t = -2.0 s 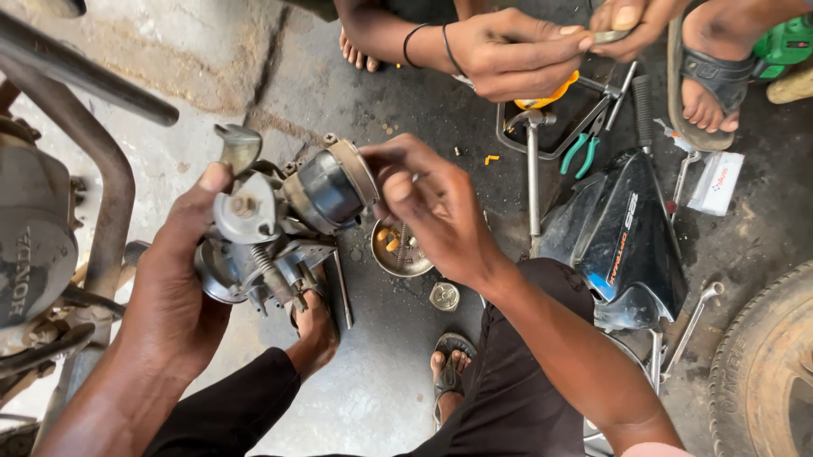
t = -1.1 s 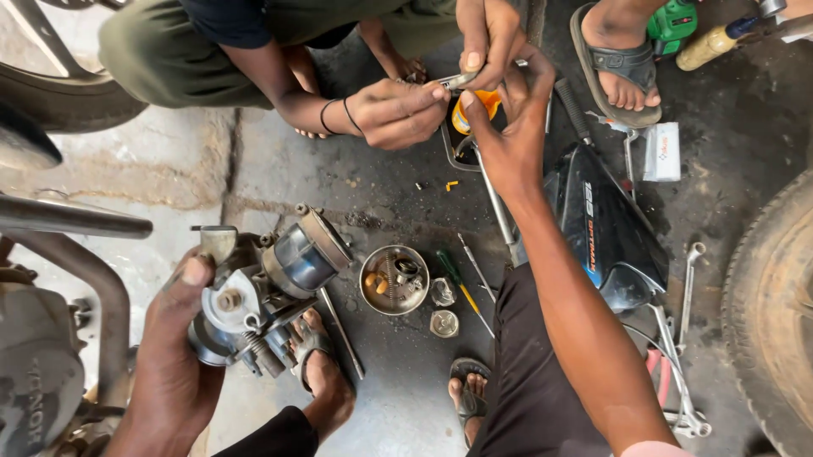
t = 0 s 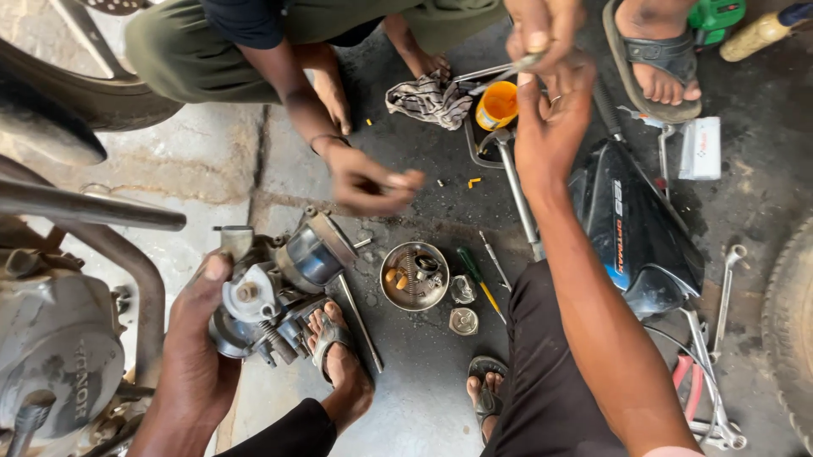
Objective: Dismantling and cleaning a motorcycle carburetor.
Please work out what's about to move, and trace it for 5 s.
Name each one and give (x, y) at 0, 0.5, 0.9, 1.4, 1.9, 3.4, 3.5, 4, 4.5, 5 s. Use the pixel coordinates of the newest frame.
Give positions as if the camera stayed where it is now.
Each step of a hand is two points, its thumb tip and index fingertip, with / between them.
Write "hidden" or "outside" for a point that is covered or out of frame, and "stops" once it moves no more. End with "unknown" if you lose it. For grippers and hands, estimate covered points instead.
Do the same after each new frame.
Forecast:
right hand: (525, 74)/(550, 56) (562, 65)/(548, 66) (546, 79)/(518, 87) (501, 104)/(493, 105) (497, 107)/(489, 109) (497, 105)/(493, 104) (498, 104)/(494, 103) stops

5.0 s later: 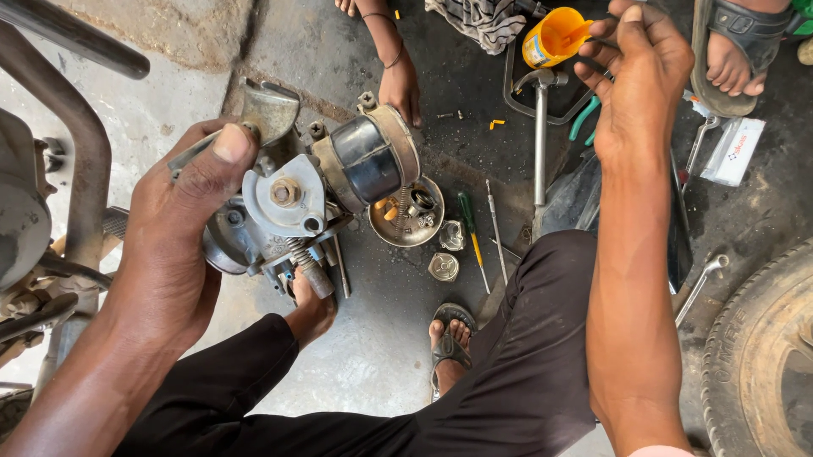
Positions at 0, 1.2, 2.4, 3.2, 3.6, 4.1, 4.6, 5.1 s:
metal carburetor with black intake boot: (307, 193) (300, 195) (295, 194) (266, 194) (297, 207) (316, 202) (313, 206) (313, 209)
small black plastic cap nut: hidden (412, 112) hidden (409, 176) (457, 189) (492, 174) (514, 170) (528, 169)
left hand: (227, 142)/(262, 139) (215, 150)/(255, 145) (205, 163)/(252, 161) (146, 192)/(223, 145) (181, 191)/(268, 167) (224, 164)/(288, 175) (230, 166)/(278, 160) (229, 167)/(280, 158)
right hand: (633, 13)/(614, 13) (632, 3)/(548, 17) (454, 97)/(462, 87) (446, 184)/(430, 163) (482, 174)/(477, 129) (500, 159)/(478, 127) (499, 158)/(468, 138) (508, 153)/(480, 131)

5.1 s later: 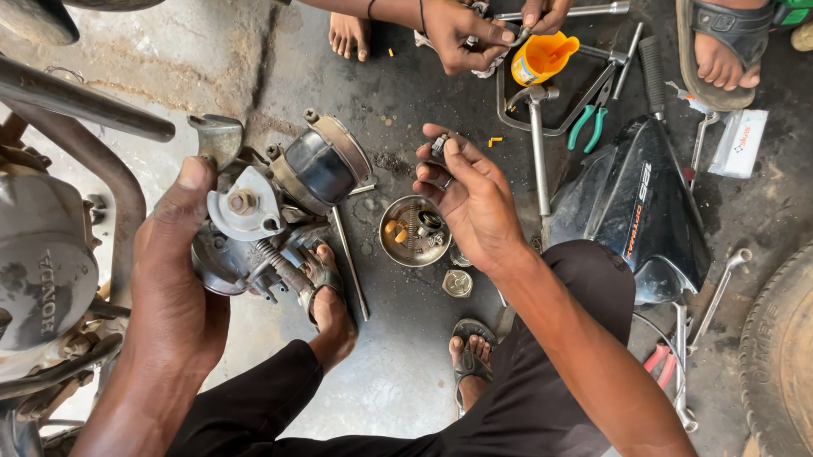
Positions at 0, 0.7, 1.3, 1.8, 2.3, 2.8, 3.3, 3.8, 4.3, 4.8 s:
small black plastic cap nut: (440, 147) (432, 150) (413, 154) (411, 152) (401, 149) (407, 137) (406, 135) (402, 139) (401, 139) (345, 212)
left hand: (185, 173)/(242, 170) (192, 176)/(248, 173) (187, 185)/(247, 174) (187, 180)/(246, 185) (197, 174)/(253, 185) (189, 181)/(243, 187) (191, 184)/(244, 197) (190, 185)/(247, 199) (193, 183)/(247, 205) (176, 183)/(232, 199)
right hand: (452, 146)/(426, 131) (448, 145)/(422, 135) (441, 152)/(417, 129) (447, 145)/(417, 134) (440, 141)/(410, 134) (446, 131)/(416, 128) (446, 133)/(415, 130) (443, 136)/(413, 132) (443, 137)/(415, 132) (374, 192)/(365, 204)

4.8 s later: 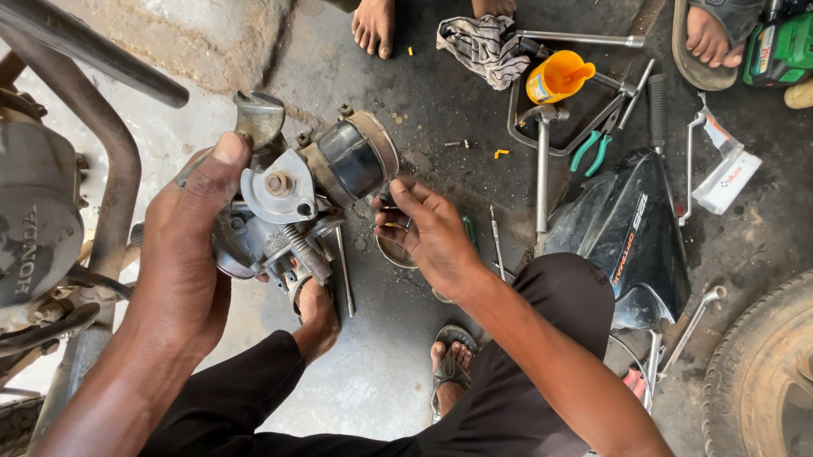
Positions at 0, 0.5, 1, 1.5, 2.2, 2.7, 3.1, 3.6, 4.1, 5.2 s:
metal carburetor with black intake boot: (296, 190) (305, 190) (305, 189) (306, 192) (313, 191) (316, 192) (312, 192) (299, 191) stops
small black plastic cap nut: (380, 201) (359, 213) (360, 213) (395, 195) (407, 185) (375, 213) (371, 210) (441, 169) (440, 161) (434, 154)
left hand: (225, 144)/(269, 170) (231, 149)/(269, 162) (233, 146)/(276, 169) (244, 156)/(282, 186) (247, 147)/(288, 167) (255, 141)/(292, 166) (247, 142)/(290, 155) (230, 154)/(277, 168) (232, 140)/(277, 159) (240, 146)/(282, 160)
right hand: (400, 186)/(388, 196) (374, 211)/(365, 207) (373, 209)/(362, 208) (406, 190)/(394, 189) (425, 179)/(408, 186) (386, 215)/(376, 206) (388, 212)/(381, 202) (429, 184)/(437, 156) (431, 181)/(439, 145) (452, 159)/(426, 134)

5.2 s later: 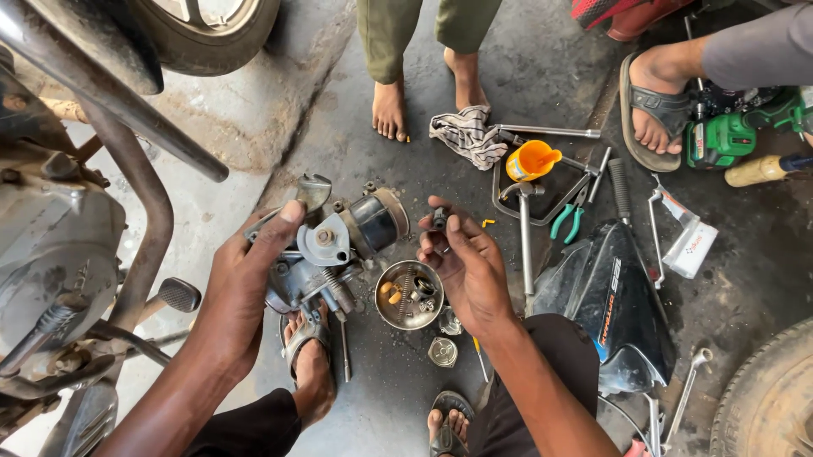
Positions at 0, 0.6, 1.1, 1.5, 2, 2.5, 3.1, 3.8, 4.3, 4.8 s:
metal carburetor with black intake boot: (330, 246) (332, 244) (329, 242) (324, 242) (338, 242) (323, 247) (317, 255) (319, 241) (308, 234) (317, 233)
small black plastic cap nut: (440, 217) (475, 203) (470, 200) (431, 205) (411, 227) hidden hidden (422, 198) (419, 218) (403, 226)
left hand: (289, 211)/(315, 223) (289, 208)/(310, 227) (288, 206)/(312, 222) (284, 210)/(309, 232) (296, 209)/(313, 226) (277, 220)/(300, 234) (273, 230)/(298, 236) (272, 220)/(288, 224) (255, 221)/(291, 220) (258, 221)/(292, 215)
right hand: (455, 221)/(433, 202) (492, 206)/(464, 189) (486, 205)/(466, 188) (448, 202)/(431, 198) (421, 217)/(412, 214) (413, 212)/(405, 206) (425, 204)/(419, 199) (434, 195)/(422, 188) (433, 217)/(417, 201) (419, 228)/(402, 217)

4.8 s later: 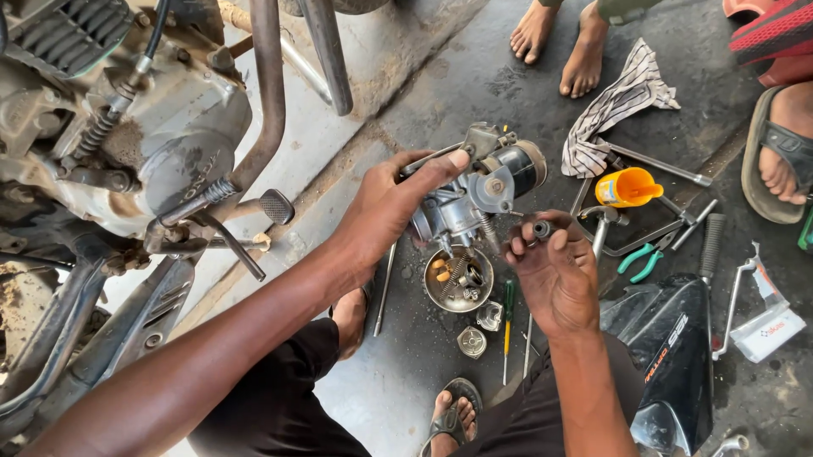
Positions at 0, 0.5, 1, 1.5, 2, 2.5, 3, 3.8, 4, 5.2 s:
metal carburetor with black intake boot: (475, 196) (469, 181) (475, 184) (501, 212) (515, 234) (520, 241) (512, 244) (515, 238) (516, 244) (479, 174)
left hand: (452, 160)/(445, 165) (421, 144)/(451, 171) (427, 140)/(456, 179) (497, 230)/(470, 169) (503, 291)/(518, 175) (483, 290)/(524, 194) (468, 278)/(512, 199) (494, 277)/(522, 174) (487, 290)/(530, 192) (474, 207)/(464, 117)
right hand: (560, 239)/(543, 220) (551, 237)/(544, 218) (554, 230)/(546, 211) (601, 221)/(520, 206) (549, 259)/(514, 230) (528, 272)/(538, 195) (490, 282)/(560, 215) (483, 262)/(579, 245) (481, 268)/(599, 232) (654, 216)/(600, 190)

